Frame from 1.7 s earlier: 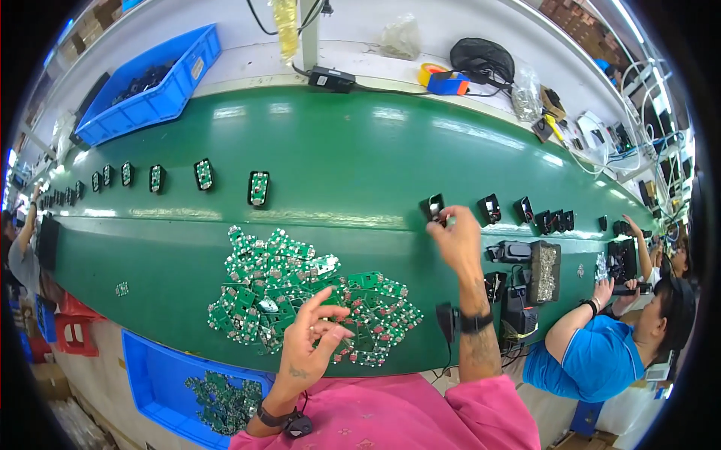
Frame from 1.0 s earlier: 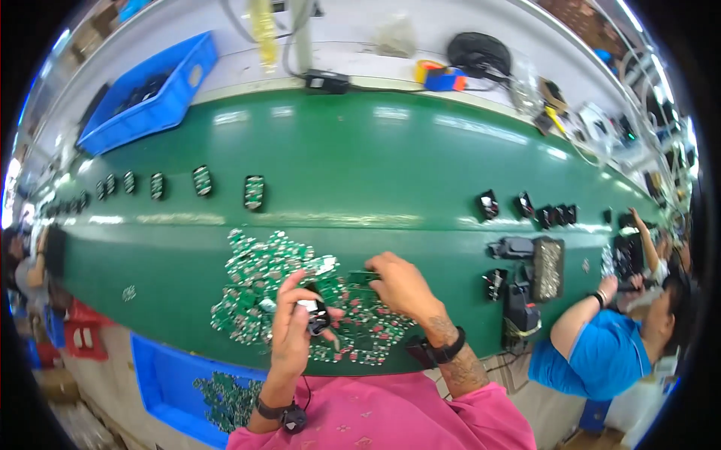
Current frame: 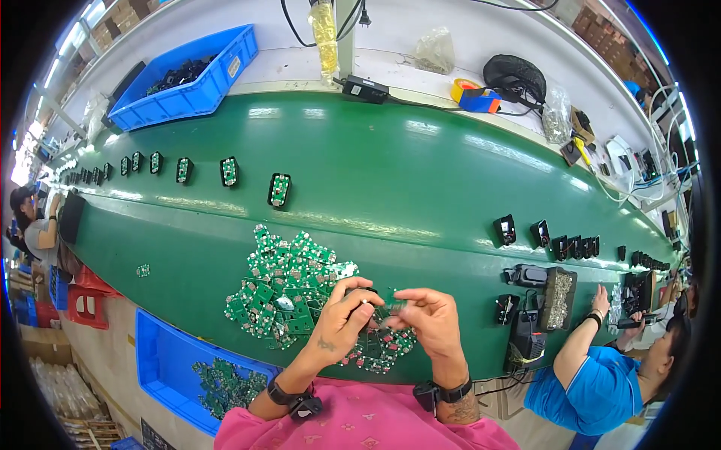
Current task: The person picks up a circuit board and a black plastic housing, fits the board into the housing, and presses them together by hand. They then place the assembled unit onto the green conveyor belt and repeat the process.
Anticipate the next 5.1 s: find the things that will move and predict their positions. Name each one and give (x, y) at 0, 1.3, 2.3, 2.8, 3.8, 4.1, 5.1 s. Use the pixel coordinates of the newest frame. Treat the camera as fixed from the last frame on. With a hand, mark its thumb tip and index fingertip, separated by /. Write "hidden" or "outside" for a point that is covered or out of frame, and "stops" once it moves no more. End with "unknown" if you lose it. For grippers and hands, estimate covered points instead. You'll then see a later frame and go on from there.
black plastic housing: (365, 306) (357, 299) (381, 307) (388, 308) (373, 298) stops
green circuit board: (393, 299) (385, 301) (379, 306) (387, 314) (374, 309) (375, 309) (367, 297)
left hand: (371, 306)/(378, 301) (370, 302)/(372, 303) (376, 315)/(375, 278) (382, 317)/(383, 286) (366, 316)/(373, 276) (369, 318)/(381, 276) (359, 312)/(363, 279)
right hand: (401, 306)/(397, 290) (400, 308)/(398, 289) (394, 311)/(396, 301) (385, 317)/(381, 310) (387, 315)/(390, 314) (389, 317)/(392, 318) (376, 299)/(370, 297)

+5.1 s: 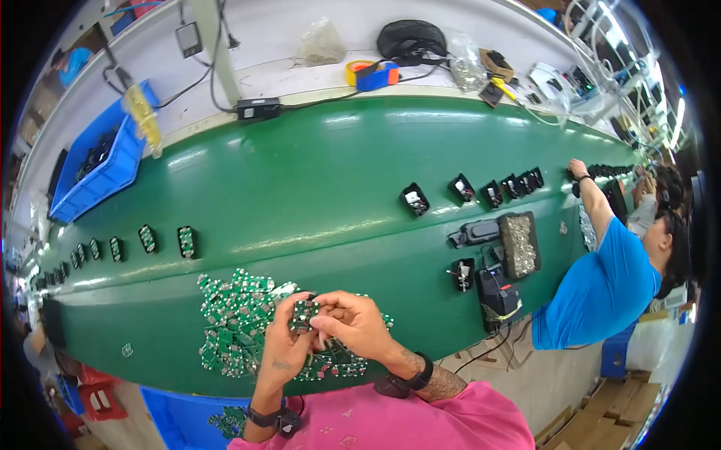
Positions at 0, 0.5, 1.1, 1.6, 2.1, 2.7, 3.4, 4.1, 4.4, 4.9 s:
black plastic housing: (304, 313) (320, 310) (317, 298) (320, 303) (324, 302) (271, 207) (256, 194) stops
green circuit board: (304, 315) (323, 316) (319, 302) (321, 306) (292, 255) (268, 207) (256, 192) stops
black plastic housing: (463, 273) (463, 273) (463, 273) (463, 273) (463, 273) (463, 273) (421, 271) (320, 309) (302, 317) (312, 326)
green circuit board: hidden hidden hidden hidden hidden hidden hidden (337, 299) (312, 309) (323, 320)
left hand: (314, 327)/(306, 295) (313, 320)/(311, 287) (311, 313)/(305, 285) (312, 305)/(307, 288) (317, 312)/(311, 291) (261, 206)/(260, 194) (387, 293)/(370, 245) (331, 317)/(321, 287) (326, 321)/(319, 300) (342, 342)/(330, 315)
right hand: (319, 312)/(315, 310) (332, 323)/(338, 326) (330, 306)/(339, 312) (327, 302)/(324, 271) (332, 306)/(325, 285) (377, 288)/(385, 280) (413, 285)/(431, 261) (349, 303)/(346, 286) (338, 320)/(335, 308) (332, 325)/(338, 323)

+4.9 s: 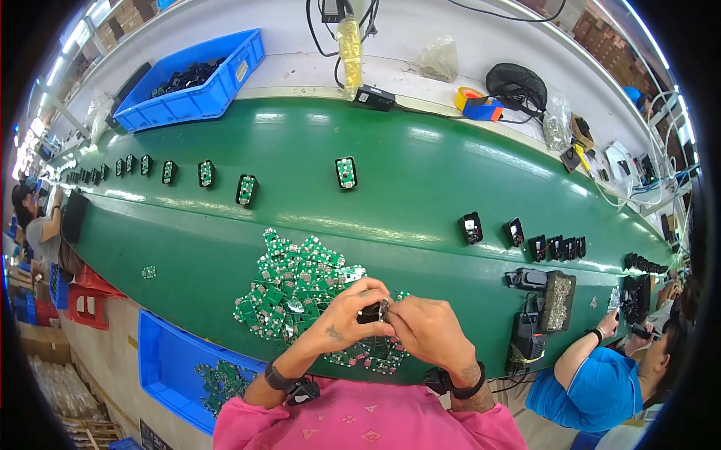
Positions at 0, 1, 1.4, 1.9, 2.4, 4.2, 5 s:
black plastic housing: (371, 313) (372, 341) (367, 302) (370, 295) (282, 197) hidden hidden
green circuit board: (383, 309) (379, 341) (373, 297) (370, 296) (290, 197) hidden hidden
black plastic housing: (471, 228) (471, 228) (471, 228) (471, 228) (471, 228) (326, 303) (392, 306)
left hand: (393, 335)/(388, 307) (389, 359)/(388, 339) (390, 319)/(379, 306) (372, 300)/(377, 278) (282, 192)/(291, 182) (326, 309)/(322, 281) (398, 314)/(396, 298)
right hand: (391, 317)/(397, 316) (394, 346)/(398, 355) (409, 335)/(414, 343) (370, 309)/(382, 317) (407, 292)/(411, 291) (378, 313)/(379, 282) (413, 306)/(413, 297)

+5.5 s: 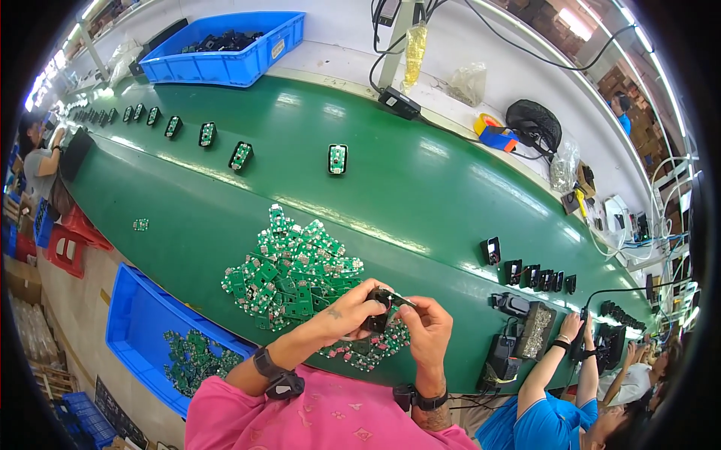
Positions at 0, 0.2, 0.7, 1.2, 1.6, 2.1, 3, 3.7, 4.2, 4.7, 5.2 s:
black plastic housing: (379, 308) (380, 308) (384, 301) (385, 305) (384, 301) (382, 300) (380, 306) (372, 300) (375, 299) (384, 290) (377, 293)
green circuit board: (401, 299) (396, 302) (388, 302) (392, 307) (388, 307) (385, 309) (382, 316) (380, 307) (391, 305) (381, 300) (377, 298)
left hand: (381, 308)/(390, 296) (383, 307)/(393, 298) (378, 308)/(390, 288) (382, 321)/(395, 288) (383, 318)/(391, 286) (378, 318)/(389, 281) (374, 324)/(386, 289) (369, 322)/(375, 282) (368, 314)/(386, 283) (363, 298)/(386, 267) (371, 296)/(375, 275)
right hand: (406, 308)/(406, 300) (403, 312)/(403, 304) (401, 314)/(402, 304) (401, 312)/(398, 303) (390, 317)/(388, 312) (392, 317)/(395, 315) (388, 321)/(391, 323) (385, 313)/(384, 313) (389, 311)/(386, 318) (381, 308)/(387, 314) (382, 300)/(389, 285)

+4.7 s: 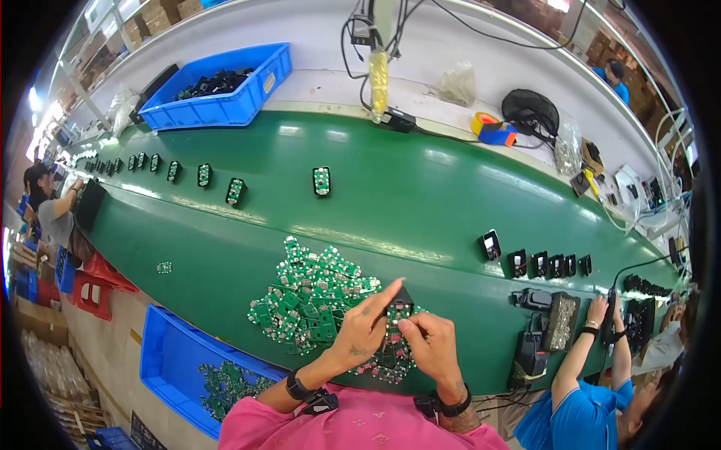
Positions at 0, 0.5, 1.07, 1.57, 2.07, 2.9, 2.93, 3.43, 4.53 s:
black plastic housing: (400, 306) (394, 309) (396, 307) (400, 298) (368, 197) (355, 195) stops
green circuit board: (398, 316) (393, 315) (396, 310) (380, 243) (369, 196) (354, 194) stops
black plastic housing: (489, 245) (489, 245) (489, 245) (489, 245) (482, 241) (360, 303) (362, 303) (384, 300) (398, 306)
green circuit board: hidden hidden hidden hidden hidden hidden hidden (414, 297) (400, 312)
left hand: (382, 316)/(400, 284) (389, 313)/(392, 293) (391, 309)/(394, 290) (389, 306)/(393, 287) (365, 193)/(365, 182) (356, 312)/(351, 281) (360, 320)/(354, 282) (395, 314)/(388, 282) (398, 326)/(397, 280)
right hand: (400, 323)/(406, 329) (400, 316)/(406, 300) (402, 310)/(407, 285) (400, 304)/(407, 282) (476, 259)/(493, 241) (401, 312)/(402, 302) (401, 311)/(403, 304) (417, 306)/(419, 298) (416, 322)/(414, 314)

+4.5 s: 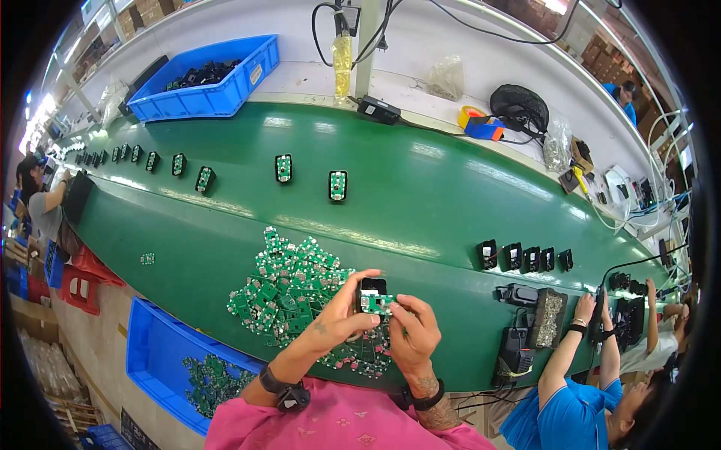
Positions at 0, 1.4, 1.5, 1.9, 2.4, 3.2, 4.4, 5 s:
black plastic housing: (372, 296) (345, 307) (349, 310) (347, 315) (345, 308) (337, 311) (303, 345) (311, 284)
green circuit board: (377, 304) (367, 312) (370, 316) (367, 324) (368, 309) (369, 285) (336, 328) (342, 302)
left hand: (375, 317)/(374, 270) (357, 323)/(362, 285) (358, 326)/(366, 289) (356, 332)/(369, 297) (367, 339)/(376, 303) (357, 318)/(351, 284) (324, 336)/(328, 315) (332, 299)/(336, 280)
right hand: (394, 314)/(392, 306) (373, 323)/(376, 324) (373, 327)/(377, 327) (373, 334)/(377, 335) (379, 327)/(381, 328) (388, 280)/(386, 280) (348, 331)/(353, 324) (349, 303)/(350, 280)

